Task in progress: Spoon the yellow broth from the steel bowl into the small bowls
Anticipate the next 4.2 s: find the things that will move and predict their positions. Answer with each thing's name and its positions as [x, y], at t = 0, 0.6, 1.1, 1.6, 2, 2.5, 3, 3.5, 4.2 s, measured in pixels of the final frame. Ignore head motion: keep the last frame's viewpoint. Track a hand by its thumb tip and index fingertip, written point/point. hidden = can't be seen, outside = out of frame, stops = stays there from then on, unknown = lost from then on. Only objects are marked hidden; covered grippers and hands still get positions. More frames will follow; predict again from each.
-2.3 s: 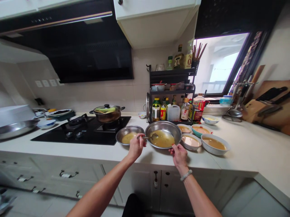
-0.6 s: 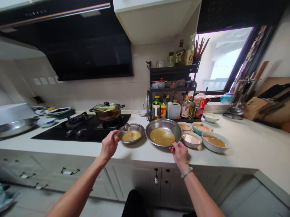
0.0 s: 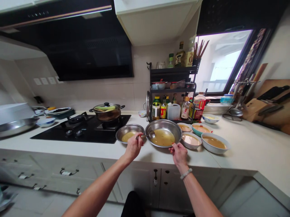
small steel ladle: [145, 136] [144, 136] [137, 132] [120, 133] [127, 132] [146, 137] [143, 136] [143, 136] [135, 131]
left hand: [140, 136]/[143, 135] [130, 133]/[134, 131] [122, 130]/[126, 129] [112, 132]/[116, 130] [117, 131]/[121, 130] [140, 135]/[143, 135] [130, 133]/[134, 132] [128, 132]/[132, 131] [120, 130]/[124, 129]

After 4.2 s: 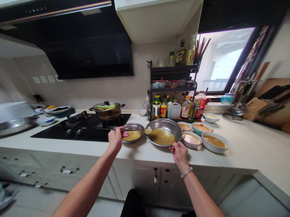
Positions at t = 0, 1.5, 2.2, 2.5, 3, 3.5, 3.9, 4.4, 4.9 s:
small steel ladle: [135, 130] [146, 135] [139, 130] [126, 128] [121, 130] [144, 133] [148, 135] [144, 131] [125, 127]
left hand: [120, 129]/[124, 128] [135, 129]/[139, 130] [124, 127]/[128, 125] [111, 127]/[116, 125] [116, 131]/[118, 129] [139, 132]/[142, 131] [140, 129]/[143, 129] [129, 125]/[133, 125] [112, 123]/[116, 122]

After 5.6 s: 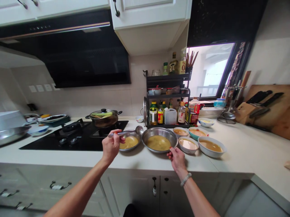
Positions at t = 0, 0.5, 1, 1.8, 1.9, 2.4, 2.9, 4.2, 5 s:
small steel ladle: [128, 133] [148, 141] [145, 140] [115, 137] [116, 139] [130, 141] [146, 142] [117, 138] [147, 141]
left hand: [117, 133]/[122, 132] [139, 136]/[143, 137] [129, 135]/[133, 135] [104, 137]/[108, 136] [107, 141]/[110, 139] [129, 138]/[133, 137] [135, 138]/[139, 138] [110, 143]/[113, 141] [139, 138]/[143, 138]

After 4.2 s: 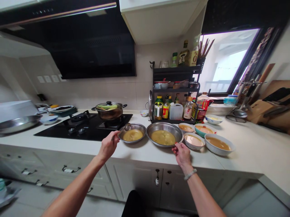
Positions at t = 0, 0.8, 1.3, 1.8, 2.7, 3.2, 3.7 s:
small steel ladle: [122, 131] [152, 135] [151, 136] [133, 128] [139, 131] [151, 137] [149, 135]
left hand: [117, 135]/[119, 133] [144, 131]/[148, 132] [137, 131]/[142, 130] [118, 127]/[123, 126] [129, 131]/[133, 130] [141, 131]/[145, 132] [135, 130]/[139, 129]

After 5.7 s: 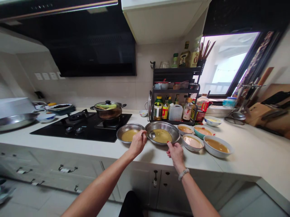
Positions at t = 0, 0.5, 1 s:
small steel ladle: [148, 134] [150, 136] [139, 131]
left hand: [144, 134]/[147, 133] [138, 131]/[142, 131] [123, 128]/[128, 127]

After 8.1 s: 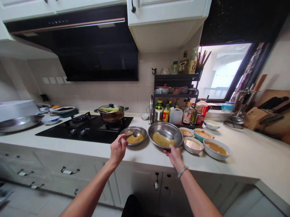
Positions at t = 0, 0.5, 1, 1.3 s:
small steel ladle: [130, 135] [137, 137] [161, 144] [164, 147]
left hand: [123, 138]/[126, 136] [129, 139]/[133, 137] [159, 153]/[164, 148] [163, 151]/[162, 144]
right hand: [168, 145]/[168, 143] [168, 142]/[169, 144] [159, 152]/[157, 143] [162, 148]/[161, 145]

